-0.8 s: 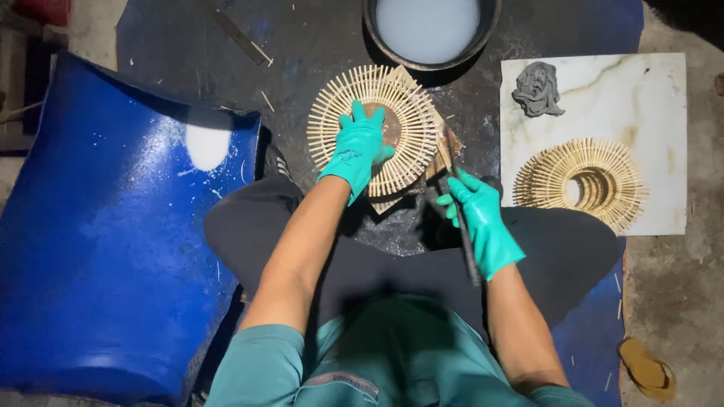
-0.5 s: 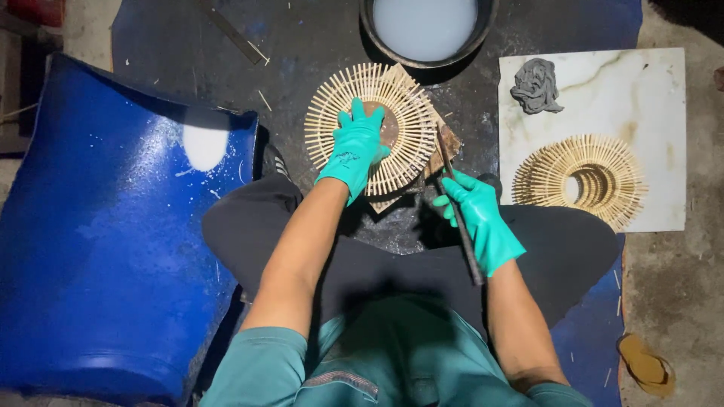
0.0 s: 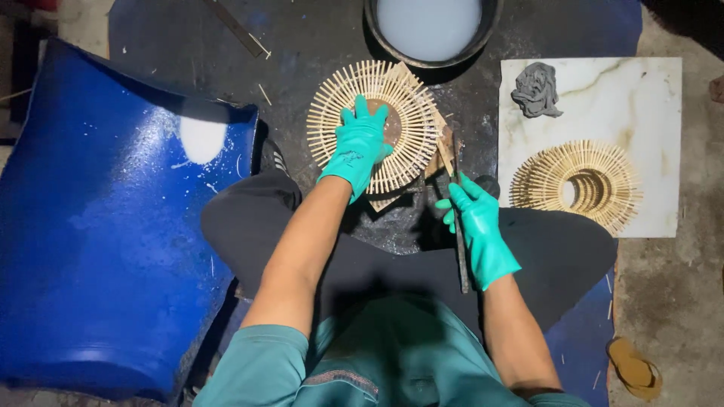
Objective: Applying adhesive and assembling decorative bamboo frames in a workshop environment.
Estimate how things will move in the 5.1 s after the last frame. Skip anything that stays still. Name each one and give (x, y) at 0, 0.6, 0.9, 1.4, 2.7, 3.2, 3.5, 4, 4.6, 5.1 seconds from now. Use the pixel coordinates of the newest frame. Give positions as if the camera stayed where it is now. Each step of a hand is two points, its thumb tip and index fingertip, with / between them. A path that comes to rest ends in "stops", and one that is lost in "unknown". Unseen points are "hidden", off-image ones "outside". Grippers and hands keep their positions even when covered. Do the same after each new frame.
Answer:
round bamboo spoke frame with wooden center disc: (373, 127) (373, 128) (376, 124) (375, 127) (376, 125) (379, 124) (380, 121) (383, 124) (382, 125) (387, 119)
long dark metal blade tool: (458, 217) (451, 222) (453, 217) (452, 220) (449, 212) (445, 208) (451, 207) (457, 212) (463, 214) (479, 206)
left hand: (389, 153)/(386, 107) (392, 150)/(380, 105) (389, 151)/(373, 102) (389, 152)/(371, 105) (386, 151)/(380, 107) (391, 146)/(370, 100) (388, 147)/(363, 110) (385, 149)/(365, 108) (381, 152)/(371, 107) (352, 136)/(334, 113)
right hand: (451, 189)/(454, 174) (444, 197)/(444, 186) (446, 191)/(446, 182) (446, 185)/(445, 176) (443, 182)/(439, 176) (441, 179)/(439, 174) (444, 178)/(443, 170) (451, 176)/(447, 171) (459, 177)/(459, 164) (486, 159)/(498, 138)

